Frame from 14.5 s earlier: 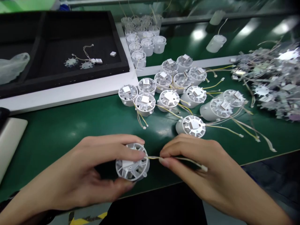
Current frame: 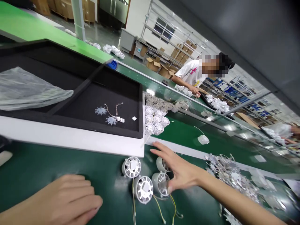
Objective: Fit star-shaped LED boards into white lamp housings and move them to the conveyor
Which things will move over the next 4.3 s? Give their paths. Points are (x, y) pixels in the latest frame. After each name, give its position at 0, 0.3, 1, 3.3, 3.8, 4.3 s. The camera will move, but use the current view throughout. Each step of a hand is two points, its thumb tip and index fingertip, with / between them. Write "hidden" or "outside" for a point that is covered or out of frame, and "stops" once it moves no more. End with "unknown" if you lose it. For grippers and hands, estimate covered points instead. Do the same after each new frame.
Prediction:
white lamp housing with LED board: (143, 189) (143, 189) (121, 193) hidden hidden (121, 188)
white lamp housing with LED board: (161, 184) (154, 200) (140, 207) hidden hidden (140, 201)
right hand: (165, 199)/(149, 150) outside/(131, 169) outside/(113, 184) (178, 106)/(181, 106) (172, 96)/(174, 94) (171, 136)/(164, 119)

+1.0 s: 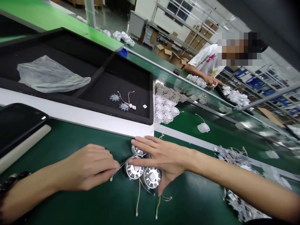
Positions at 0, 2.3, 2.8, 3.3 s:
white lamp housing with LED board: (134, 168) hidden hidden (135, 162)
right hand: (158, 198)/(127, 160) (189, 98)/(192, 97) (183, 87)/(185, 85) (182, 123)/(175, 107)

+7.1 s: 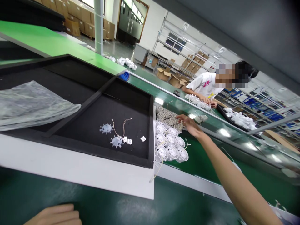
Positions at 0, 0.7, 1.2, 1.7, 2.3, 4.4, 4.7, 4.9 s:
bunch of six white lamp housings: (171, 121) (195, 124) hidden hidden hidden hidden hidden hidden
right hand: (175, 121)/(175, 119) (200, 109)/(202, 110) unknown

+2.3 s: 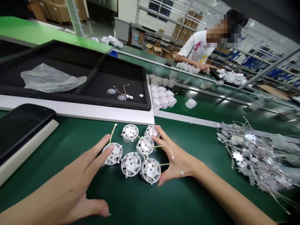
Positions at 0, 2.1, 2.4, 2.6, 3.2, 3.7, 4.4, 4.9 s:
bunch of six white lamp housings: (136, 154) (104, 130) stops
bunch of five white lamp housings: (164, 98) (161, 98) (162, 99) (165, 99) (181, 143) (170, 156) (164, 151) (156, 152)
right hand: (158, 187)/(152, 133) (157, 97)/(157, 94) (157, 98)/(157, 95) (161, 94)/(162, 91) (177, 126)/(176, 133) (174, 144)/(165, 134) (170, 136)/(162, 122) (167, 191)/(163, 148)

